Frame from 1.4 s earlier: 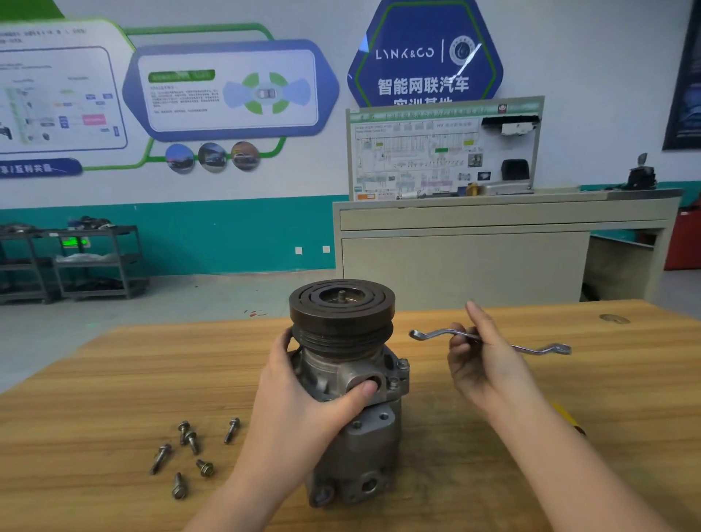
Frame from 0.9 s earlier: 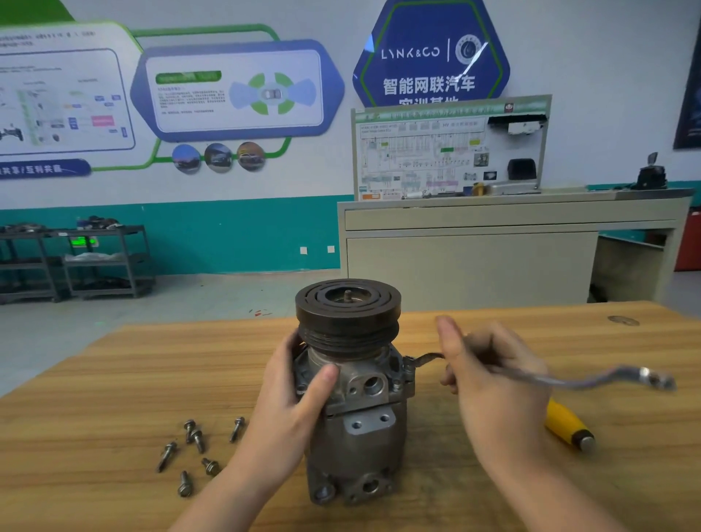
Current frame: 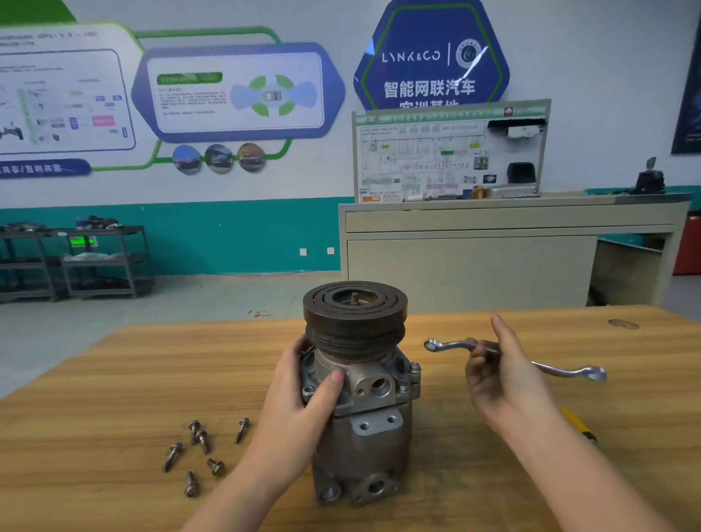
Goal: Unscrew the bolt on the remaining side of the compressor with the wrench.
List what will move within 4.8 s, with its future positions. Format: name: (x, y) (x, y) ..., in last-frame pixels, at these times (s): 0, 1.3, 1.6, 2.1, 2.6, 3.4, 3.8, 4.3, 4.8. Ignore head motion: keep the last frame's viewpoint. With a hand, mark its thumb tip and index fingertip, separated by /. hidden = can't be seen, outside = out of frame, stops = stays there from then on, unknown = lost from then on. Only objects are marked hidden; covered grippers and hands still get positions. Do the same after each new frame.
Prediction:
silver offset ring wrench: (513, 358) (510, 356) (519, 354) (511, 389) (505, 355) (519, 375) (511, 337) (490, 404) (465, 323)
left hand: (343, 372)/(324, 327) (341, 368)/(328, 326) (343, 368)/(326, 327) (348, 377)/(325, 328) (347, 380)/(322, 325) (364, 399)/(330, 330) (371, 405)/(332, 326) stops
right hand: (491, 312)/(482, 337) (485, 313)/(485, 336) (488, 307)/(474, 335) (450, 333)/(456, 379) (479, 316)/(479, 337) (465, 318)/(455, 362) (503, 287)/(482, 333) (436, 344)/(447, 390) (439, 286)/(459, 324)

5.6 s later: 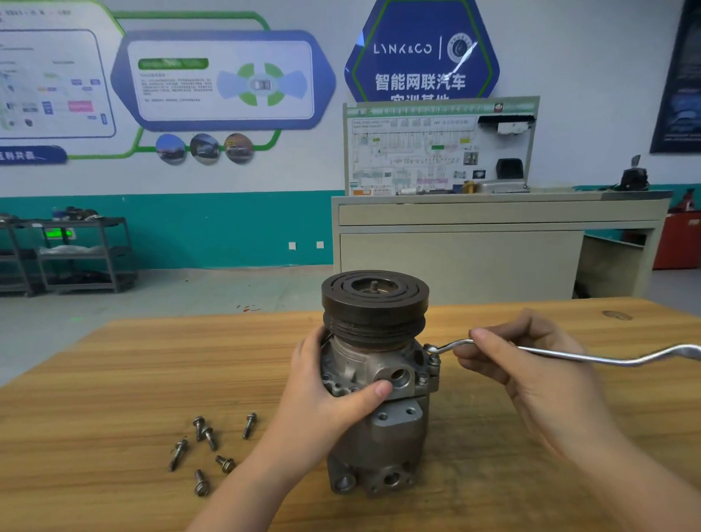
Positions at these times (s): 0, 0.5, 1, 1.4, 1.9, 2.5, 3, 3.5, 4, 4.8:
silver offset ring wrench: (542, 352) (506, 398) (453, 315) (531, 337) (545, 363) (504, 330) (522, 352) (487, 381) (528, 342) (519, 430)
right hand: (474, 335)/(489, 342) (446, 336)/(482, 391) (426, 289)/(453, 312) (486, 295)/(495, 313) (480, 306)/(482, 357) (464, 309)/(494, 326) (485, 321)/(488, 328) (423, 329)/(460, 376) (468, 301)/(476, 353) (456, 350)/(476, 402)

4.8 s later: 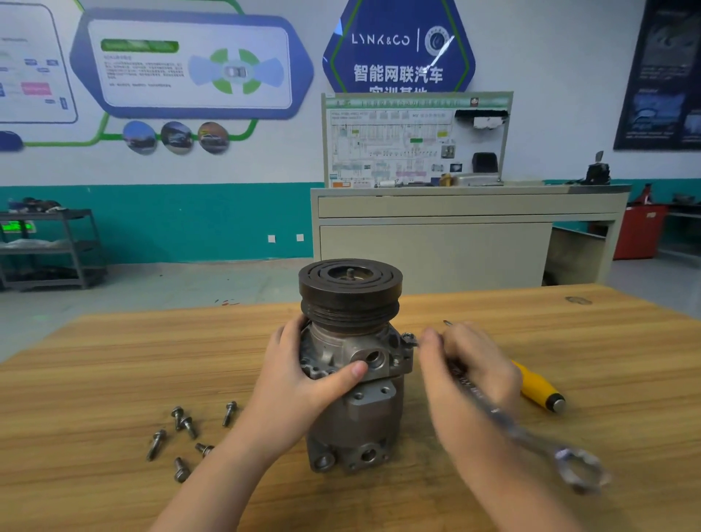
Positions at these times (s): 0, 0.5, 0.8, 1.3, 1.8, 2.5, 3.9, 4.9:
silver offset ring wrench: (482, 400) (447, 301) (458, 338) (453, 342) (446, 343) (452, 342) (443, 345) (446, 348)
right hand: (427, 330)/(444, 377) (429, 276)/(443, 296) (416, 338)/(408, 329) (405, 342)/(395, 332) (391, 339)/(399, 336) (403, 333)/(402, 338) (396, 336)/(401, 336) (396, 339)/(401, 338)

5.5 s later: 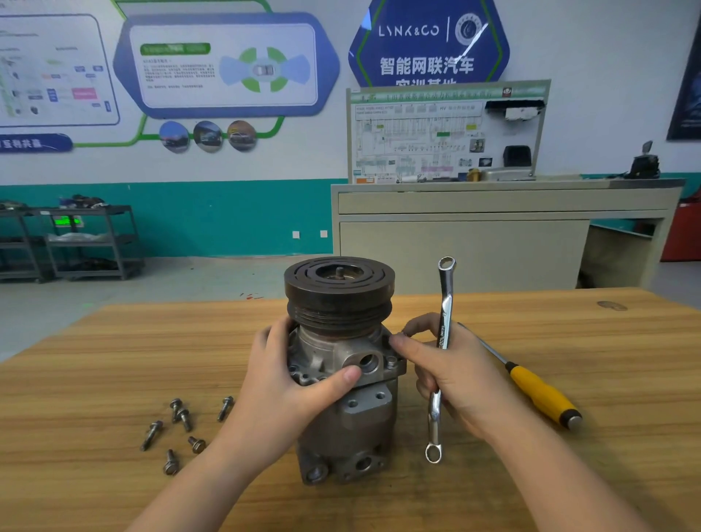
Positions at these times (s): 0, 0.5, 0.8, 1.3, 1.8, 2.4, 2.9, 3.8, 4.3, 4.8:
left hand: (358, 380)/(317, 308) (358, 382)/(315, 304) (361, 380)/(317, 303) (360, 382)/(328, 313) (360, 386)/(326, 315) (357, 384)/(311, 298) (346, 364)/(267, 276) (370, 376)/(316, 273) (371, 375)/(344, 286) (365, 374)/(344, 287)
right hand: (386, 342)/(397, 337) (392, 337)/(391, 337) (392, 341)/(400, 340) (392, 339)/(399, 325) (393, 335)/(394, 325) (396, 336)/(394, 332) (389, 339)/(399, 333) (385, 336)/(397, 332) (397, 330)/(391, 330) (391, 334)/(399, 332)

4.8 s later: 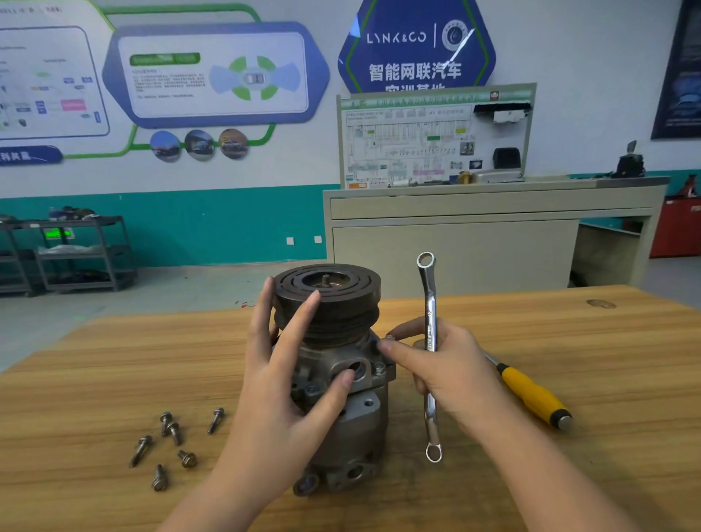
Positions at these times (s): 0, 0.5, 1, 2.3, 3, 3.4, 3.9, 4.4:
silver offset ring wrench: (430, 353) (430, 350) (429, 352) (426, 352) (494, 324) (485, 363) (434, 384) (478, 393)
steel bolt: (390, 340) (389, 339) (389, 336) (291, 329) hidden hidden (198, 428) (198, 428)
left hand: (353, 382)/(328, 296) (351, 382)/(327, 294) (352, 380)/(329, 294) (293, 333)/(299, 359) (190, 413)/(183, 415) (197, 384)/(181, 394) (336, 388)/(302, 309) (352, 395)/(311, 307)
right hand: (380, 340)/(388, 338) (386, 337)/(388, 337) (383, 337)/(381, 324) (395, 304)/(379, 334) (473, 290)/(484, 301) (439, 325)/(431, 351) (383, 335)/(391, 385) (493, 333)/(428, 377)

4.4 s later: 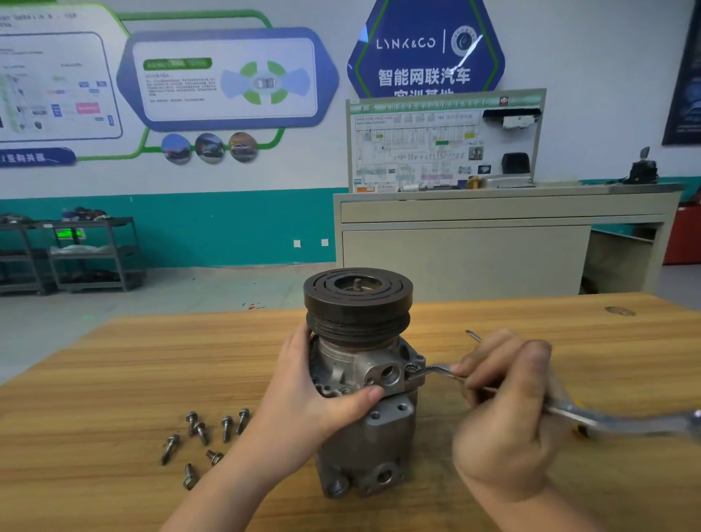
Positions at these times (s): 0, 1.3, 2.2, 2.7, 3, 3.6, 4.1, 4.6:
silver offset ring wrench: (526, 399) (509, 327) (459, 325) (496, 313) (520, 319) (513, 338) (487, 322) (514, 323)
grey metal compressor with pulley: (363, 382) (366, 381) (368, 383) (378, 383) (379, 382) (374, 381) stops
left hand: (388, 399)/(341, 310) (389, 399)/(338, 311) (387, 398)/(346, 317) (395, 397)/(356, 318) (400, 399)/(350, 319) (401, 397)/(352, 321) (400, 394)/(352, 319) (398, 395)/(346, 320)
right hand: (542, 339)/(471, 383) (483, 317)/(464, 323) (463, 297)/(449, 317) (501, 291)/(480, 312) (510, 295)/(486, 315) (513, 314)/(482, 338) (491, 294)/(473, 314) (493, 301)/(466, 321)

